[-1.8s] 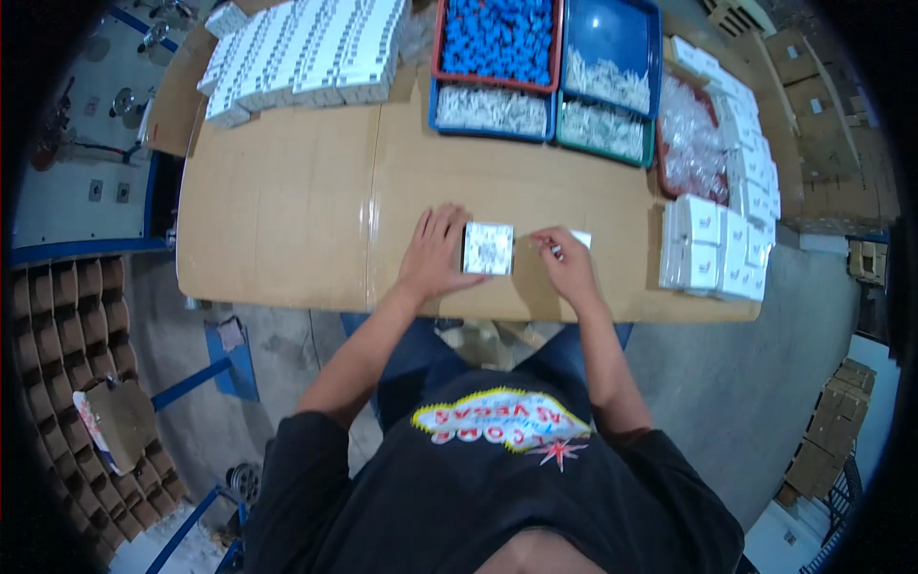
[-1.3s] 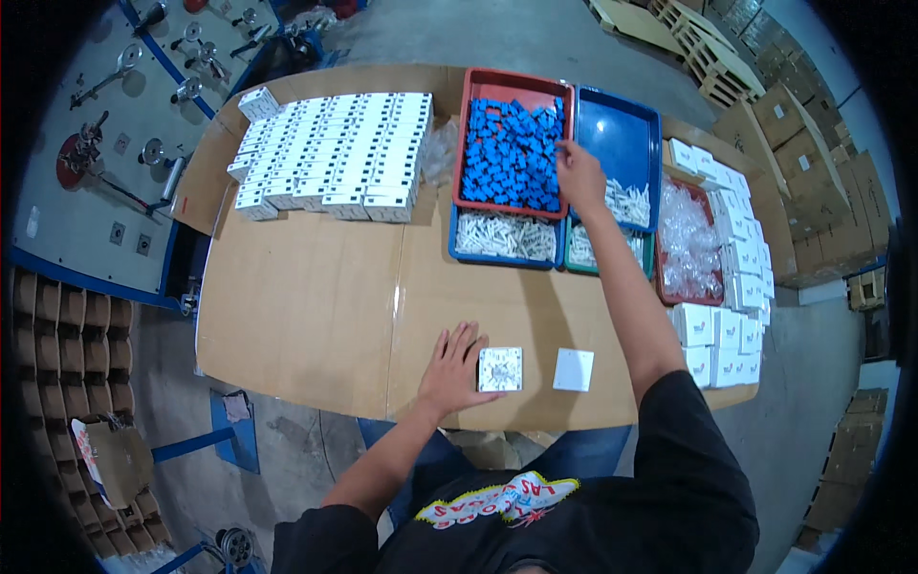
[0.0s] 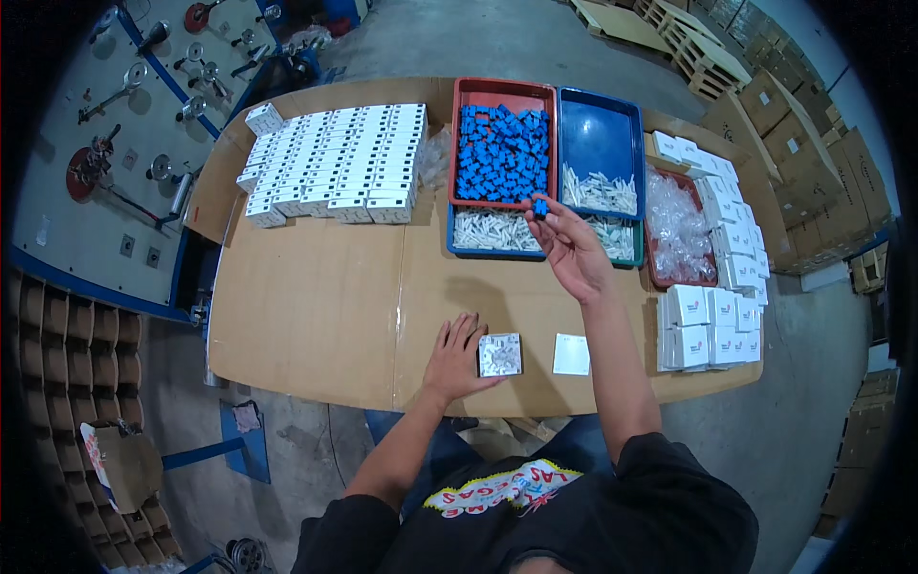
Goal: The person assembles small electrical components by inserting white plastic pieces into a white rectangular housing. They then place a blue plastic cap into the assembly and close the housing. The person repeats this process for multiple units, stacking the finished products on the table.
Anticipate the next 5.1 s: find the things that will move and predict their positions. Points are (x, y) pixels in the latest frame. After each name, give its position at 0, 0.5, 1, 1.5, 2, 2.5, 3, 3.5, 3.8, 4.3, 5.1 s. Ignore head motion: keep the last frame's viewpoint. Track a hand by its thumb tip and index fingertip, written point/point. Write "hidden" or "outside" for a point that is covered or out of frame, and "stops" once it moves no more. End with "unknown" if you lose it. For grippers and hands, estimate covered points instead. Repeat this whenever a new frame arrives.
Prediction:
white square housing base: (499, 354) (499, 354) (499, 354) (499, 354) (499, 354) (499, 354) (499, 354) (493, 350) (497, 384) (497, 386) (504, 387)
white square housing cover: (572, 354) (572, 354) (572, 354) (572, 354) (572, 354) (572, 354) (572, 355) (561, 357) (575, 366) (570, 363) (523, 406)
small blue plastic cap: (539, 208) (534, 281) (526, 294) (496, 336) (487, 339) (485, 339) (485, 337) (479, 333) (514, 368) (520, 372) hidden
left hand: (502, 378)/(483, 327) (503, 376)/(480, 323) (503, 378)/(480, 325) (501, 376)/(481, 328) (501, 375)/(480, 327) (494, 371)/(481, 329) (500, 372)/(481, 328) (489, 360)/(482, 326) (467, 368)/(508, 349) (472, 361)/(519, 354) (491, 366)/(524, 368)
right hand: (550, 217)/(537, 196) (546, 288)/(536, 272) (541, 297)/(523, 288) (501, 346)/(500, 331) (494, 349)/(491, 337) (495, 357)/(491, 337) (569, 361)/(589, 345) (568, 356)/(578, 345) (594, 342)/(592, 338) (604, 341)/(565, 327) (505, 417)/(514, 374)

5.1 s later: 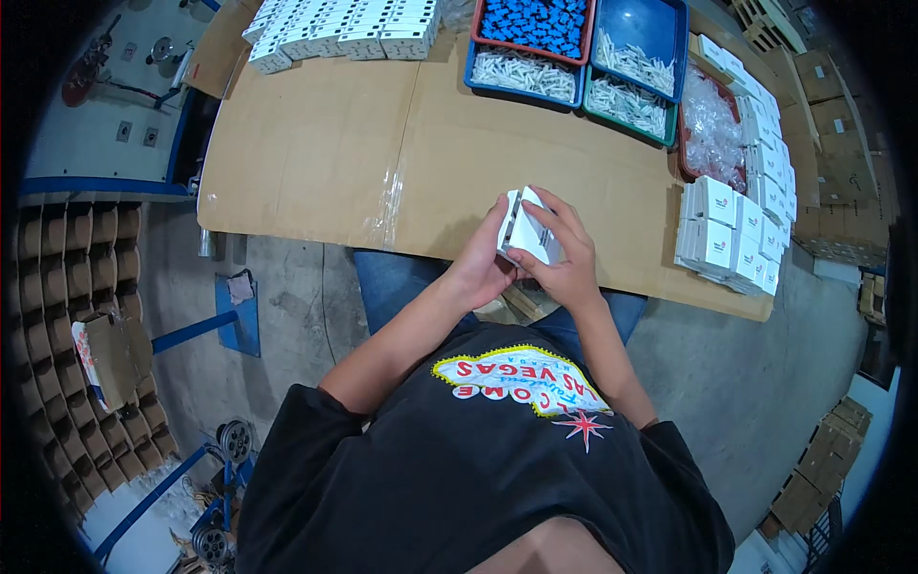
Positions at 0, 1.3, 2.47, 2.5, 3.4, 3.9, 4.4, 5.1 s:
white square housing base: (511, 225) (513, 232) (536, 228) (536, 228) (541, 235) (538, 232) (538, 234) (528, 232)
white square housing cover: (534, 230) (530, 236) (537, 240) (537, 240) (543, 246) (540, 244) (536, 245) (527, 243)
left hand: (499, 197)/(536, 209) (504, 204)/(535, 213) (522, 247)/(523, 212) (522, 248)/(524, 214) (527, 256)/(529, 221) (523, 251)/(527, 220) (526, 254)/(527, 220) (519, 250)/(520, 220)
right hand: (508, 257)/(525, 206) (510, 270)/(513, 215) (536, 254)/(542, 222) (537, 254)/(543, 222) (540, 257)/(548, 224) (540, 257)/(543, 223) (541, 256)/(542, 223) (529, 252)/(531, 214)

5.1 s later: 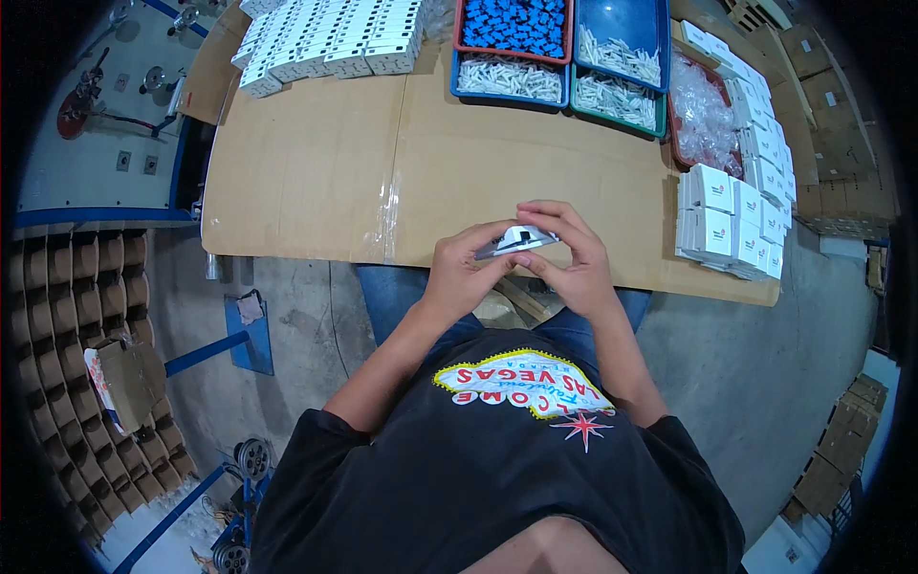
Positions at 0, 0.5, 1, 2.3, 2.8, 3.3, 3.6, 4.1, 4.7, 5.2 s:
white square housing base: (522, 237) (520, 239) (530, 226) (529, 198) (521, 202) (426, 117) (347, 38) outside (265, 3) (262, 3)
white square housing cover: (519, 248) (518, 247) (526, 244) (522, 199) (505, 203) (392, 118) (316, 42) (262, 5) (255, 11) (252, 10)
left hand: (515, 255)/(514, 225) (517, 253)/(516, 226) (517, 234)/(518, 214) (533, 251)/(512, 212) (493, 238)/(487, 210) (349, 180)/(336, 169) (357, 180)/(335, 170) (366, 181)/(340, 171) stops
right hand: (523, 257)/(522, 219) (524, 251)/(522, 222) (538, 242)/(540, 223) (519, 247)/(540, 206) (530, 223)/(536, 200) (446, 121)/(448, 96) (362, 35)/(364, 19) outside outside (269, 3)/outside

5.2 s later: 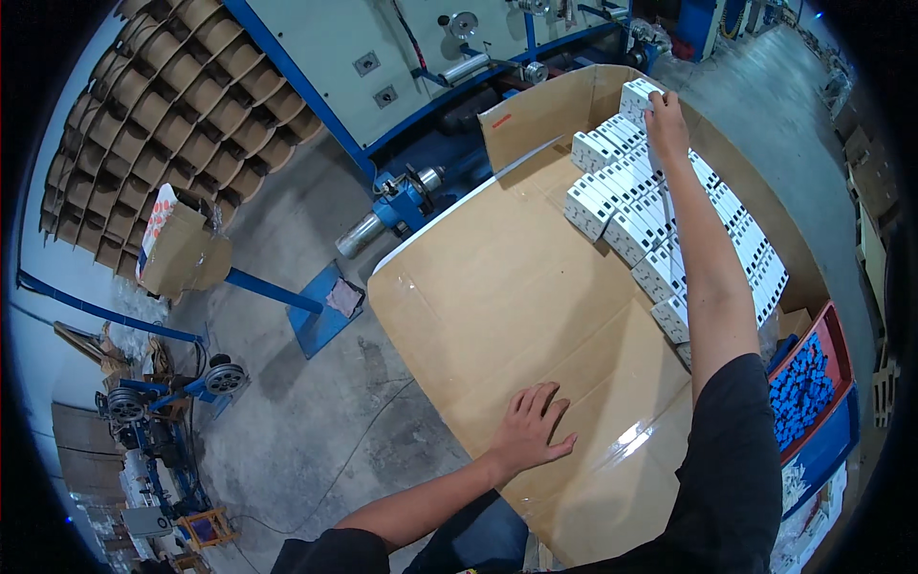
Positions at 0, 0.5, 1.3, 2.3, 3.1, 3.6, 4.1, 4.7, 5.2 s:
white square housing cover: (635, 105) (639, 107) (654, 120) hidden hidden hidden hidden hidden hidden
left hand: (574, 435)/(566, 400) (571, 434)/(563, 400) (564, 411)/(561, 385) (556, 492)/(562, 474) (556, 479)/(554, 461) (556, 483)/(554, 465) (554, 483)/(556, 465) (569, 493)/(570, 473) outside
right hand: (645, 110)/(649, 95) (648, 122)/(656, 102) (584, 537)/(583, 530) outside outside unknown

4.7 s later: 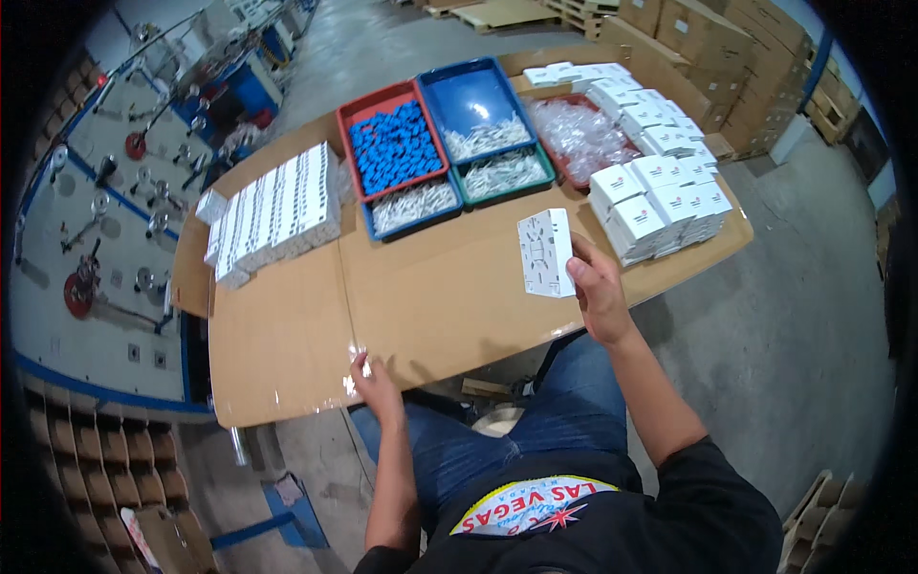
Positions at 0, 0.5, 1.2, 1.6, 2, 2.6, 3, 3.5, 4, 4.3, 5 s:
closed white housing with logo: (546, 253) (448, 352) (426, 361) (431, 358) (434, 360) (434, 361) (431, 360) (440, 371) (447, 363) (437, 364) (440, 370)
left hand: (376, 356)/(369, 351) (448, 317)/(487, 319) (444, 332)/(462, 318) (450, 330)/(456, 312) (454, 333)/(464, 316) (453, 338)/(464, 323) (440, 338)/(458, 325) (439, 351)/(441, 319) (449, 343)/(483, 338) (447, 345)/(478, 340) (472, 354)/(466, 339)
right hand: (566, 261)/(549, 232) (494, 370)/(471, 314) (470, 375)/(453, 317) (478, 370)/(458, 314) (485, 369)/(464, 320) (486, 368)/(462, 325) (478, 360)/(453, 326) (457, 357)/(449, 331) (463, 367)/(457, 329) (461, 368)/(455, 327) (495, 335)/(453, 337)

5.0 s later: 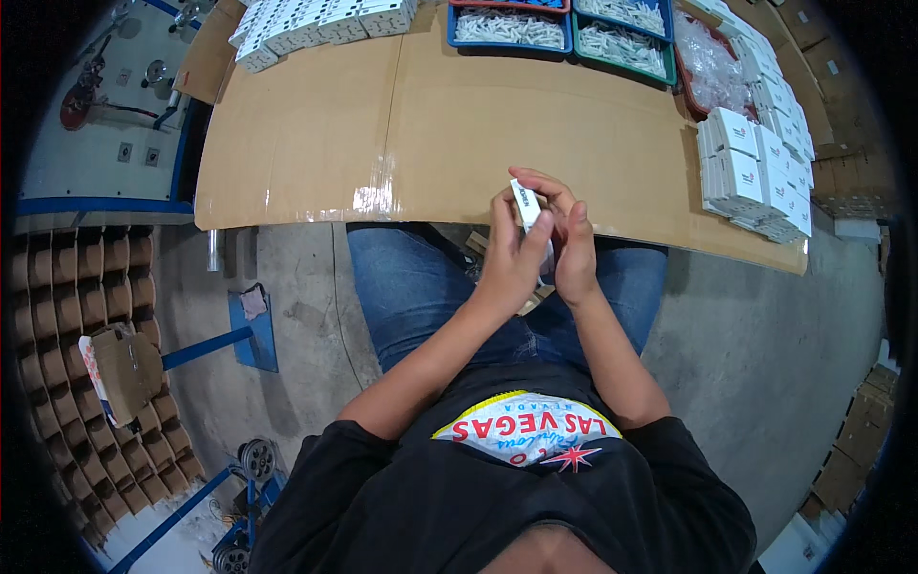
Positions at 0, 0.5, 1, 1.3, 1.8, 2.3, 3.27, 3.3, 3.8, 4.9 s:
closed white housing with logo: (531, 215) (538, 229) (536, 221) (514, 220) (527, 221) (532, 220) (521, 225) (518, 225) (509, 231) (510, 218)
left hand: (542, 211)/(531, 190) (531, 246)/(531, 189) (538, 236)/(523, 176) (480, 178)/(525, 186) (516, 203)/(543, 204) (524, 204)/(541, 195) (509, 210)/(533, 205) (505, 210)/(530, 205) (485, 199)/(499, 183) (501, 207)/(529, 213)
right hand: (584, 202)/(523, 180) (583, 221)/(532, 189) (579, 202)/(531, 174) (515, 260)/(512, 193) (526, 267)/(530, 181) (547, 264)/(537, 183) (549, 260)/(528, 192) (545, 257)/(524, 192) (508, 235)/(509, 194) (508, 239)/(515, 195)

